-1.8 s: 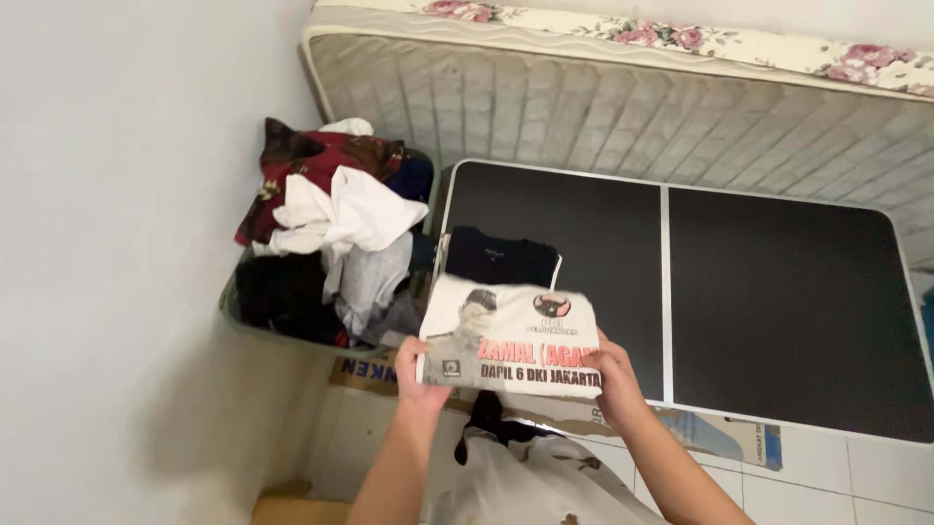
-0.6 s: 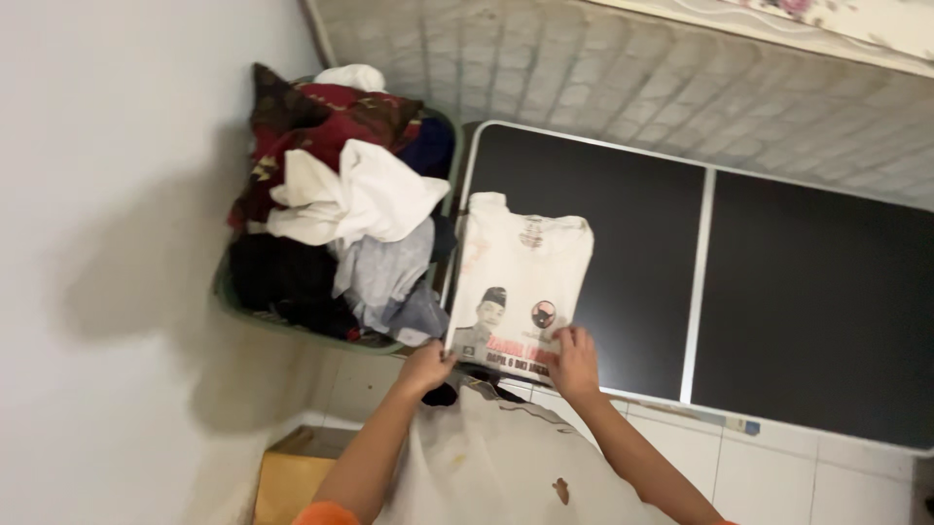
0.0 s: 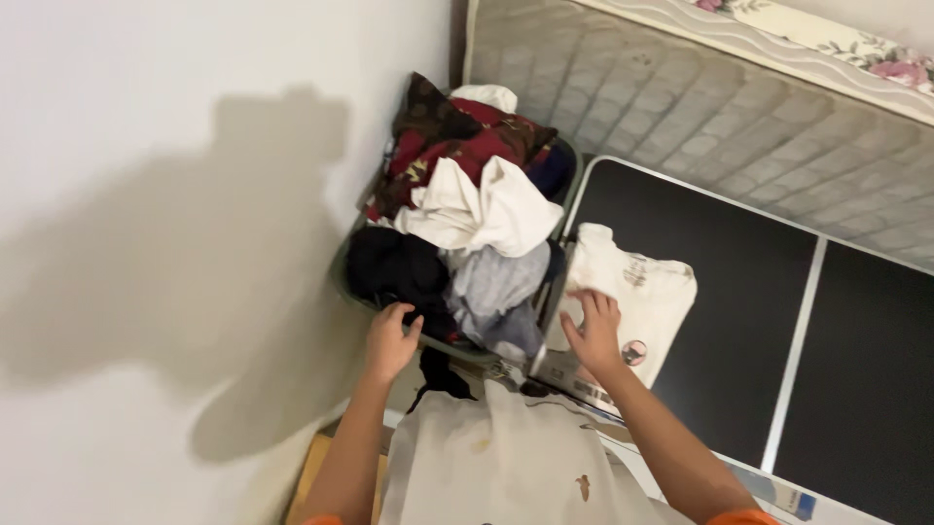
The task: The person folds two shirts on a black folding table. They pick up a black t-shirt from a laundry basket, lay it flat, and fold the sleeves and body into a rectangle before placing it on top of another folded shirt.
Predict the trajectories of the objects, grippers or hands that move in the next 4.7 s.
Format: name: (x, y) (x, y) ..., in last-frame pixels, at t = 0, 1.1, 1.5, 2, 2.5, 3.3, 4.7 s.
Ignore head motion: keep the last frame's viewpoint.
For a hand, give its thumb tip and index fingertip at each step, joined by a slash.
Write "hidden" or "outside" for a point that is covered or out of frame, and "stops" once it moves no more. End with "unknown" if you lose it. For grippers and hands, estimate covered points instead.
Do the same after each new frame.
black t-shirt: hidden hidden hidden (497, 210) (497, 203) (549, 186) outside
crumpled plain white garment: (482, 209) (472, 266) (453, 246) (429, 250) (433, 263) (428, 263) (553, 500)
red and brown batik garment: (452, 141) (464, 154) (464, 174) (451, 168) (449, 179) stops
left hand: (419, 317)/(410, 306) (427, 212)/(397, 160) (414, 269)/(423, 256) (369, 246)/(361, 214) (432, 250)/(429, 219) (435, 250)/(421, 218) outside
right hand: (563, 317)/(570, 294) (439, 333)/(450, 326) (460, 260)/(475, 257) (422, 265)/(415, 243) (485, 245)/(491, 212) (633, 166)/(622, 159) outside

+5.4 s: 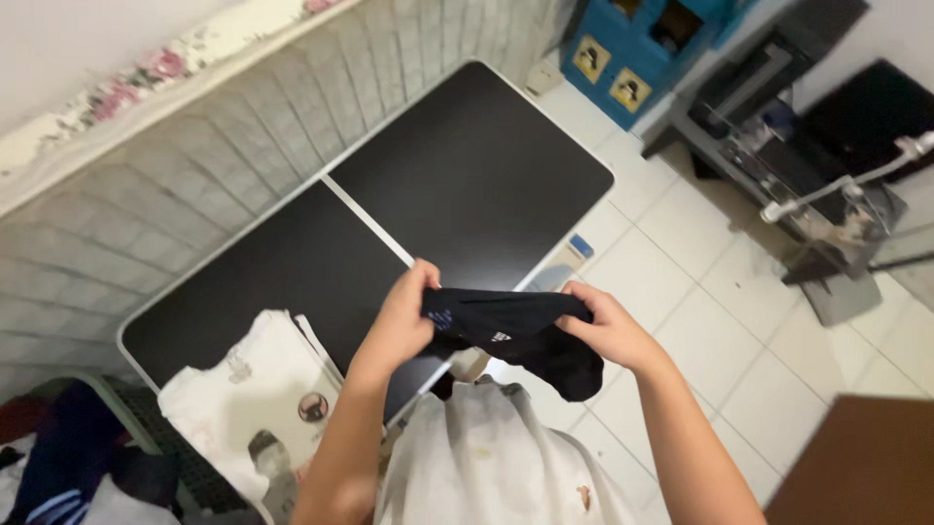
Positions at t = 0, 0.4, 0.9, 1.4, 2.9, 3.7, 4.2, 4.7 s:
black t-shirt: (514, 330) (448, 205) (429, 125) (477, 196) (454, 178) (468, 174) outside (421, 107)
left hand: (418, 313)/(428, 282) (396, 221)/(385, 201) (303, 214)/(292, 192) (435, 296)/(427, 302) (393, 313)/(393, 303) (415, 287)/(421, 290) (257, 142)/(218, 135) (338, 246)/(332, 244)
right hand: (561, 324)/(561, 319) (508, 193)/(502, 179) (556, 30)/(557, 11) (600, 178)/(618, 185) (564, 170)/(569, 174) (578, 133)/(571, 139) outside (544, 54)/(539, 53)

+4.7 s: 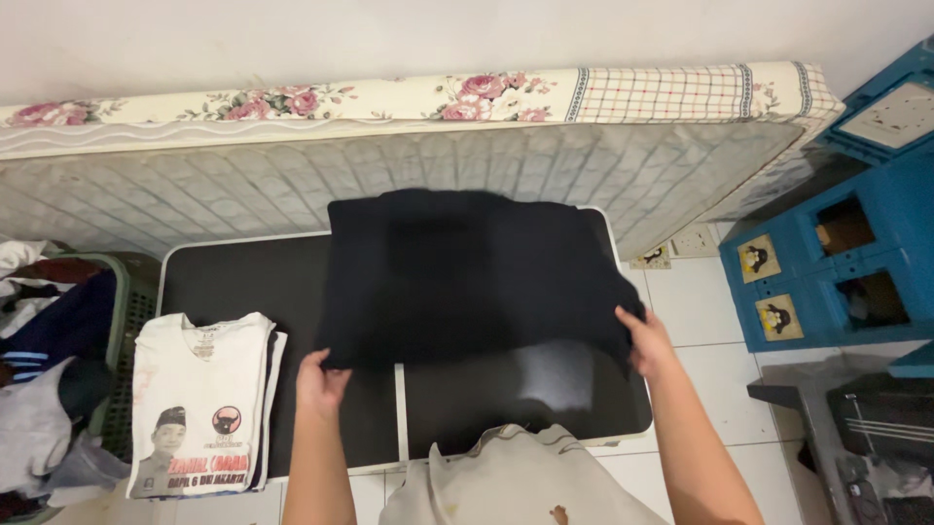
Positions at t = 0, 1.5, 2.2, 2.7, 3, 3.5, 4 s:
black t-shirt: (474, 280) (475, 366) (472, 344) (473, 322) (472, 320) (475, 325) (477, 359)
left hand: (326, 349)/(328, 339) (326, 466)/(323, 469) (320, 432)/(318, 441) (320, 380)/(331, 378) (346, 397)/(323, 397) (336, 421)/(327, 421) (366, 459)/(349, 442)
right hand: (617, 311)/(617, 302) (604, 451)/(617, 454) (626, 397)/(645, 384) (613, 338)/(621, 330) (602, 368)/(617, 372) (630, 365)/(639, 367) (577, 425)/(573, 403)

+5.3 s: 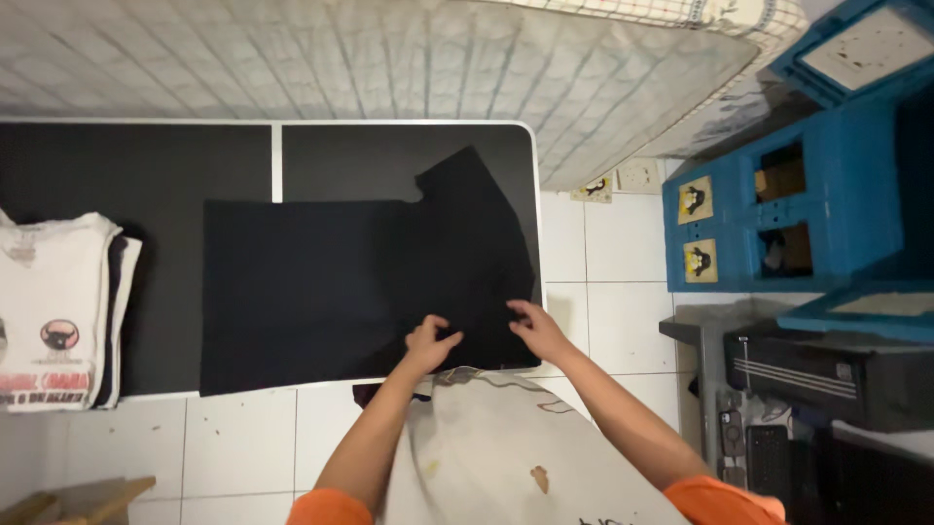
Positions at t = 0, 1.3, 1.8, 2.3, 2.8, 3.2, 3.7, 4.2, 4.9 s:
black t-shirt: (372, 289) (376, 288) (375, 277) (381, 278) (371, 282) (371, 289) (376, 290) (374, 270) (371, 283)
left hand: (459, 337)/(441, 327) (450, 346)/(443, 343) (453, 341)/(442, 338) (454, 346)/(445, 343) (445, 339)/(444, 348) (436, 324)/(434, 316) (448, 352)/(450, 329) (449, 318)/(449, 294) (433, 350)/(446, 335)
right hand: (511, 325)/(508, 304) (507, 376)/(501, 366) (468, 376)/(454, 341) (523, 358)/(543, 358) (505, 356)/(502, 366) (503, 338)/(501, 326) (529, 365)/(516, 345) (516, 316)/(512, 287) (526, 356)/(509, 335)

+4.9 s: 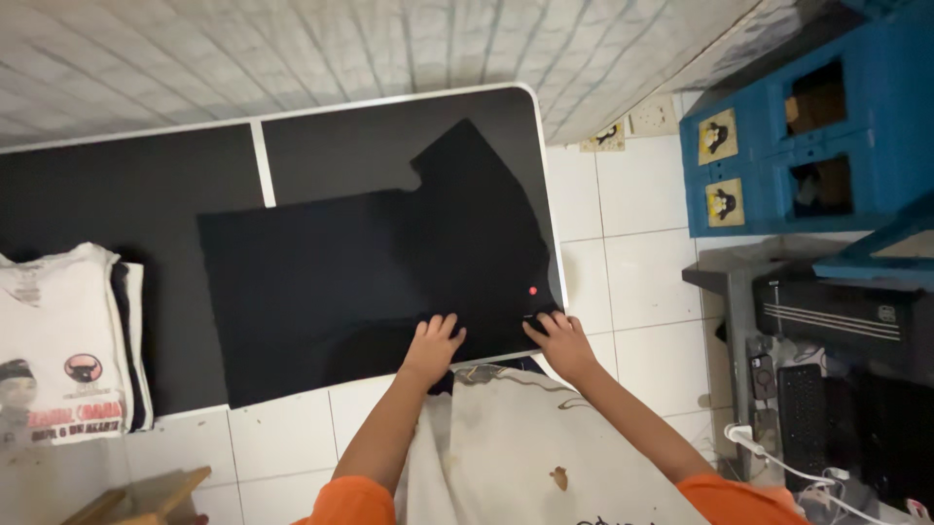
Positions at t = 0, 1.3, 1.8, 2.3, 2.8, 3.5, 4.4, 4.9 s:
black t-shirt: (379, 284) (405, 300) (384, 274) (382, 256) (384, 269) (388, 340) (403, 321) (399, 308)
left hand: (450, 346)/(462, 330) (284, 387)/(272, 380) (254, 258)/(239, 233) (244, 233)/(239, 200) (231, 263)/(232, 248) (243, 371)/(251, 354) (245, 314)/(229, 307) (238, 303)/(229, 307)
right hand: (545, 345)/(527, 324) (530, 332)/(532, 326) (484, 188)/(483, 161) (453, 159)/(448, 132) (488, 204)/(493, 194) (524, 356)/(511, 330) (545, 270)/(556, 260) (542, 241)/(551, 251)

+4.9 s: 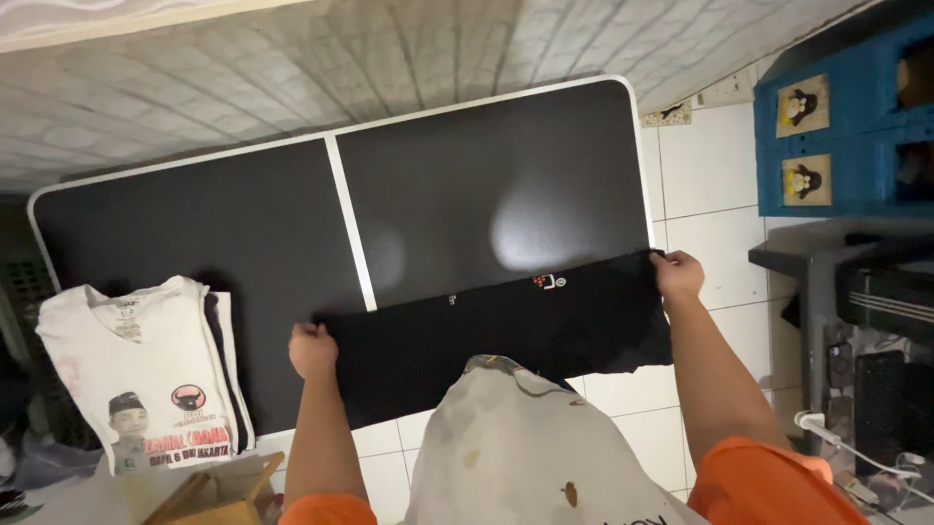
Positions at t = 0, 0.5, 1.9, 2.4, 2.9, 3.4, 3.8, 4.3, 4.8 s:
black t-shirt: (493, 330) (495, 337) (491, 360) (504, 363) (519, 369) (521, 356) (507, 342) (499, 325) (497, 330)
left hand: (324, 325)/(314, 329) (395, 330)/(354, 318) (464, 420)/(447, 399) (563, 402)/(548, 382) (581, 371)/(570, 368) (588, 313)/(571, 291) (573, 335)/(573, 314) (566, 287)/(554, 260) (566, 293)/(564, 277)
right hand: (648, 257)/(657, 268) (585, 315)/(594, 275) (641, 393)/(633, 382) (646, 393)/(632, 385) (676, 380)/(653, 382) (651, 300)/(638, 281) (665, 345)/(650, 319) (615, 259)/(623, 232) (618, 266)/(611, 241)

